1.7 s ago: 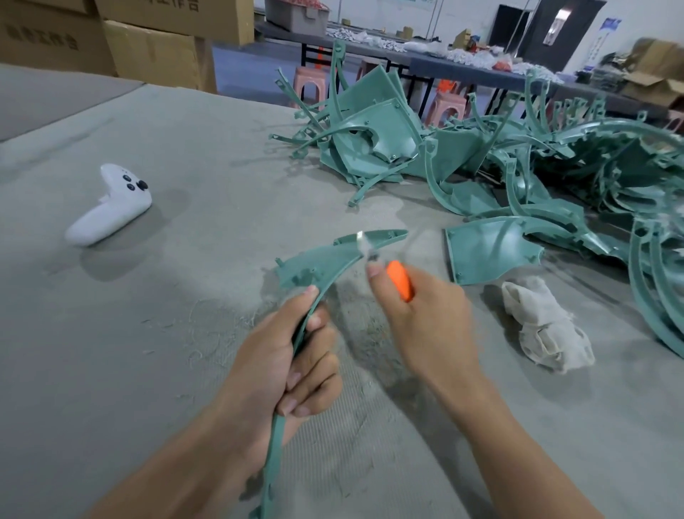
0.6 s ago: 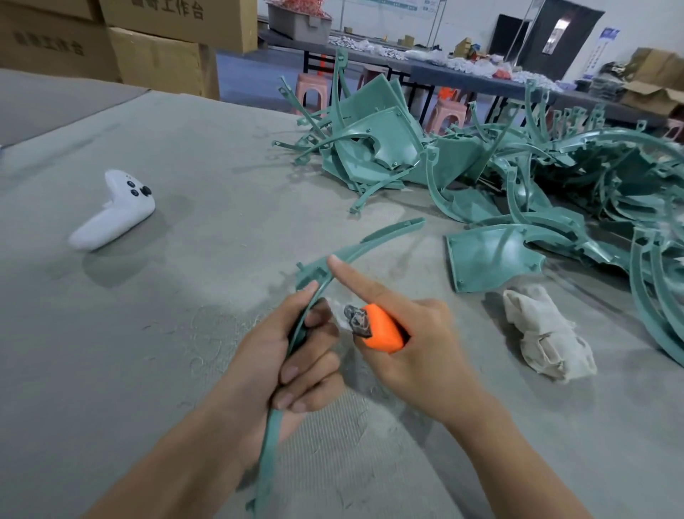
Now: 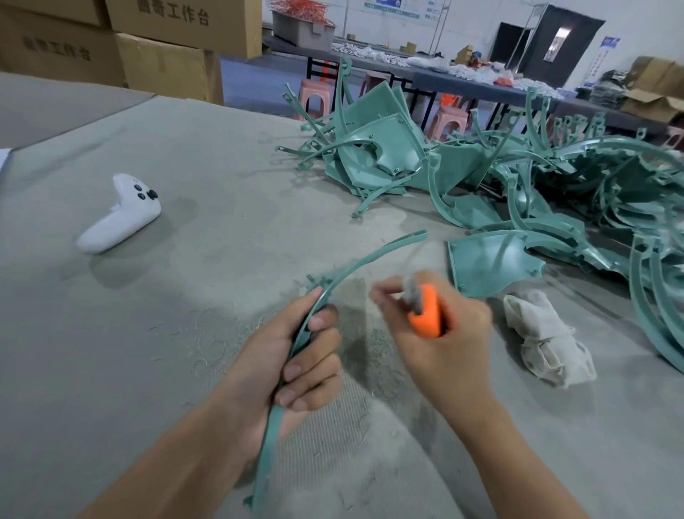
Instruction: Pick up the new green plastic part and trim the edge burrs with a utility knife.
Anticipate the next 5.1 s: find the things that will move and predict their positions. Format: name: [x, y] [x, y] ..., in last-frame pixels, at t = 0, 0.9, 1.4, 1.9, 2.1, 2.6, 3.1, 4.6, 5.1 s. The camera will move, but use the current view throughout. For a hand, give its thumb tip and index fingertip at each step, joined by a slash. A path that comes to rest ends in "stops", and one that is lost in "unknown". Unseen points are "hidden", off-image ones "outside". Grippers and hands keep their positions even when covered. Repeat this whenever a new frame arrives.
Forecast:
green curved plastic part: [331, 281] [358, 252] [323, 254] [335, 260] [342, 267] [333, 267] [340, 270] [353, 278] [346, 275]
orange utility knife: [426, 310] [419, 322] [377, 316] [389, 316] [397, 304] [383, 313] [392, 309] [407, 301] [401, 308]
left hand: [324, 285]/[318, 330] [336, 318]/[349, 260] [312, 296]/[322, 247] [322, 309]/[330, 262] [328, 314]/[331, 262] [324, 305]/[333, 272] [330, 309]/[338, 274] [327, 296]/[330, 309] [323, 296]/[330, 292]
right hand: [375, 298]/[383, 294] [358, 277]/[382, 317] [346, 302]/[376, 342] [354, 296]/[391, 342] [364, 286]/[401, 333] [351, 296]/[384, 340] [361, 291]/[398, 336] [378, 282]/[411, 327] [372, 290]/[404, 332]

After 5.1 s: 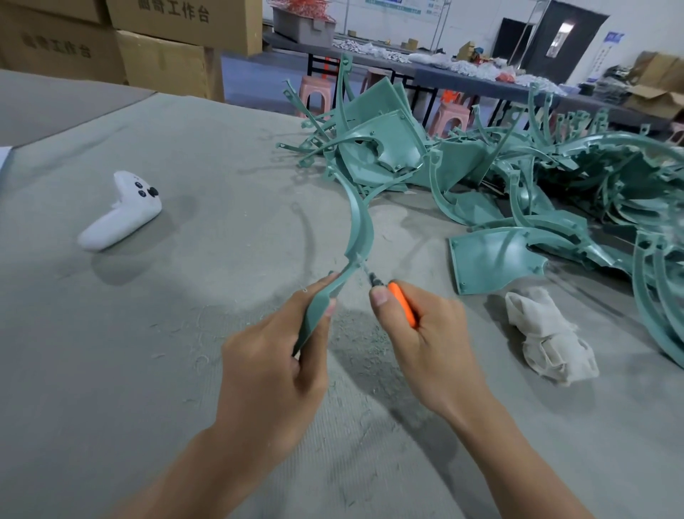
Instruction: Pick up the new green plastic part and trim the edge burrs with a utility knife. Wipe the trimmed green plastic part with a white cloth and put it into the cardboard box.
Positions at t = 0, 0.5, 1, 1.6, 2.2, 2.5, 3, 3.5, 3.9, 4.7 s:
green curved plastic part: [347, 272] [344, 270] [373, 286] [340, 267] [341, 272] [343, 274] [357, 270] [348, 262] [368, 274] [364, 251]
orange utility knife: [403, 305] [399, 306] [462, 277] [406, 304] [403, 304] [402, 309] [472, 296] [427, 322] hidden hidden
left hand: [324, 292]/[331, 289] [320, 288]/[327, 287] [338, 313]/[358, 283] [302, 306]/[323, 268] [315, 311]/[333, 275] [319, 311]/[335, 276] [325, 303]/[351, 275] [310, 302]/[357, 274] [348, 313]/[384, 298] [339, 287]/[344, 272]
right hand: [373, 287]/[406, 328] [367, 290]/[402, 326] [443, 253]/[445, 302] [376, 288]/[409, 330] [375, 286]/[407, 331] [371, 295]/[406, 336] [454, 244]/[448, 295] [422, 290]/[439, 289] [405, 268]/[396, 292] [425, 257]/[396, 268]

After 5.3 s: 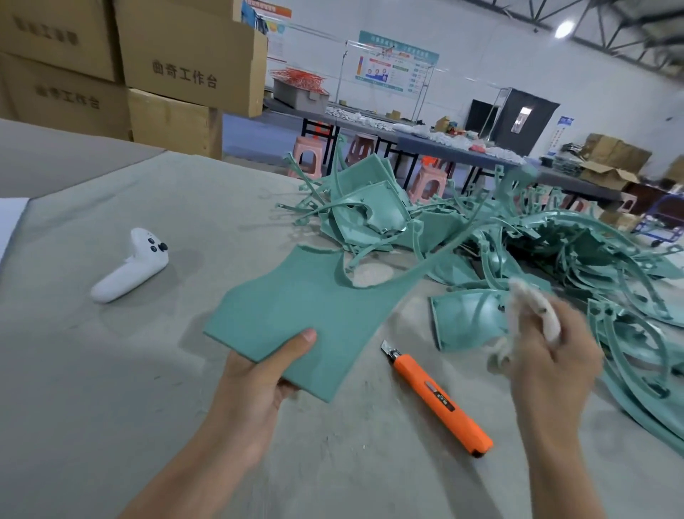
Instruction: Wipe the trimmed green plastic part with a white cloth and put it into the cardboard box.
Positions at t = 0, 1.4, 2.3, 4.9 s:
green curved plastic part: [326, 302] [265, 270] [291, 285] [326, 326]
crumpled white cloth: [528, 321] [285, 404] [340, 241] [359, 261]
left hand: [311, 342]/[305, 310] [252, 292]/[248, 276] [264, 303]/[271, 281] [322, 330]/[301, 364]
right hand: [532, 307]/[524, 289] [284, 387]/[288, 408] [351, 261]/[359, 226] [363, 255]/[376, 191]

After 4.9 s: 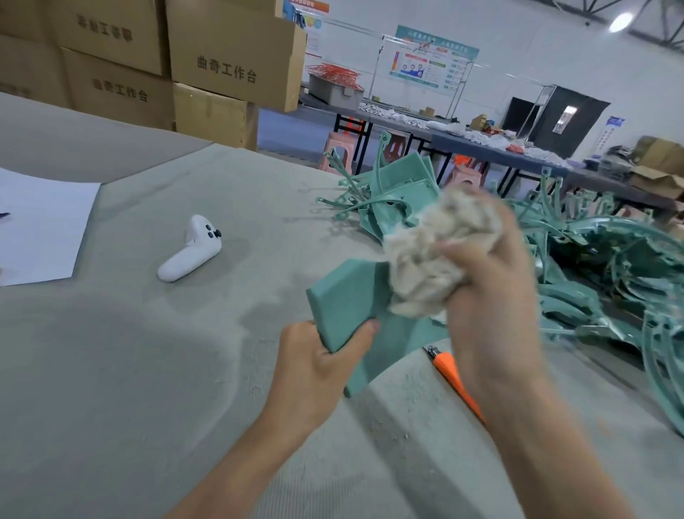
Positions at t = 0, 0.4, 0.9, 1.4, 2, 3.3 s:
green curved plastic part: [379, 316] [371, 337] [378, 394] [397, 222] [370, 251] [354, 237]
crumpled white cloth: [438, 251] [389, 262] [323, 329] [552, 135] [461, 160] [591, 154]
left hand: [376, 319]/[354, 349] [389, 352]/[373, 382] [383, 355]/[367, 342] [404, 326]/[381, 268] [337, 276]/[354, 310] [325, 287]/[328, 246]
right hand: [430, 248]/[446, 187] [391, 246]/[381, 251] [298, 312]/[346, 312] [545, 54]/[533, 142] [482, 53]/[441, 109] [580, 121]/[584, 108]

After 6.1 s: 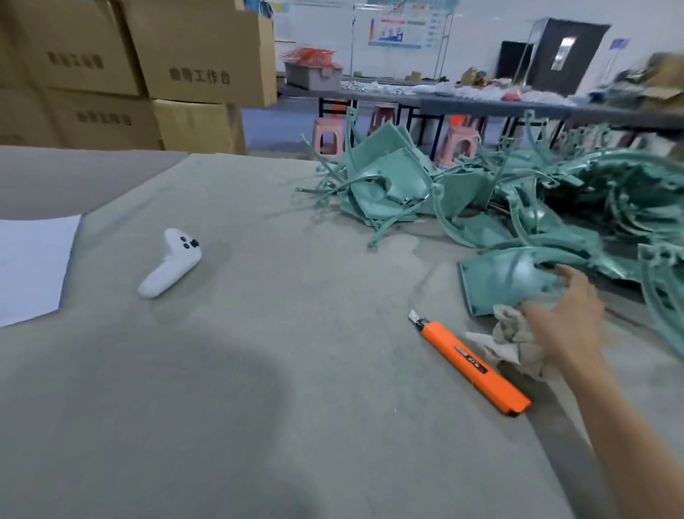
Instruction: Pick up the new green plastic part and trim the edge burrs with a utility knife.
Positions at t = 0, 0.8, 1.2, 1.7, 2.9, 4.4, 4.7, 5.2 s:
orange utility knife: [471, 364] [471, 364] [471, 364] [471, 364] [445, 259] [354, 317] [353, 321] [368, 307]
green curved plastic part: [513, 278] hidden hidden [362, 293] [387, 324] [312, 280] [316, 278] [329, 283]

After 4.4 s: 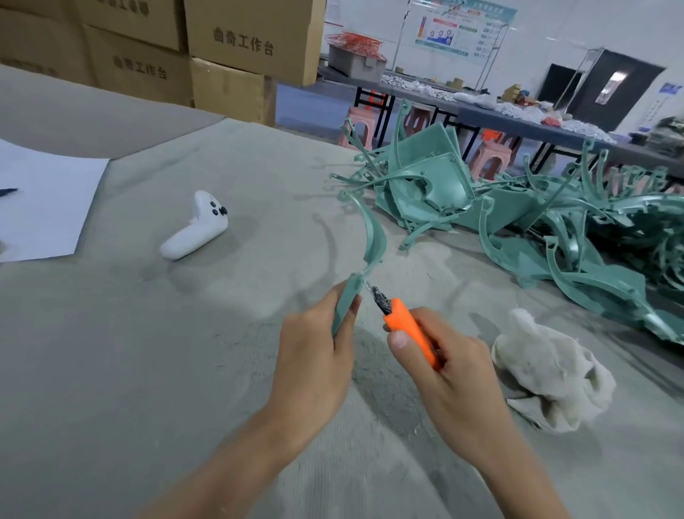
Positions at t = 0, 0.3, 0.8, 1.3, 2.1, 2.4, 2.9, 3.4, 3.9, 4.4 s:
orange utility knife: [411, 332] [414, 337] [428, 323] [419, 342] [416, 340] [430, 326] [429, 333] [436, 335] [431, 331] [438, 327]
green curved plastic part: [358, 278] [358, 275] [371, 283] [359, 282] [363, 283] [375, 289] [370, 291] [378, 294] stops
left hand: [358, 291]/[364, 314] [348, 297]/[356, 279] [353, 325]/[361, 299] [346, 307]/[354, 300] [353, 303]/[357, 319] [367, 316]/[372, 322] [363, 310]/[358, 329] [365, 314]/[369, 345] [364, 314]/[349, 356] [363, 313]/[348, 355]
right hand: [391, 334]/[393, 348] [386, 340]/[399, 358] [399, 314]/[419, 343] [389, 340]/[401, 362] [389, 339]/[409, 366] [409, 320]/[424, 346] [401, 331]/[424, 358] [410, 330]/[425, 356] [403, 329]/[426, 354] [411, 325]/[433, 349]

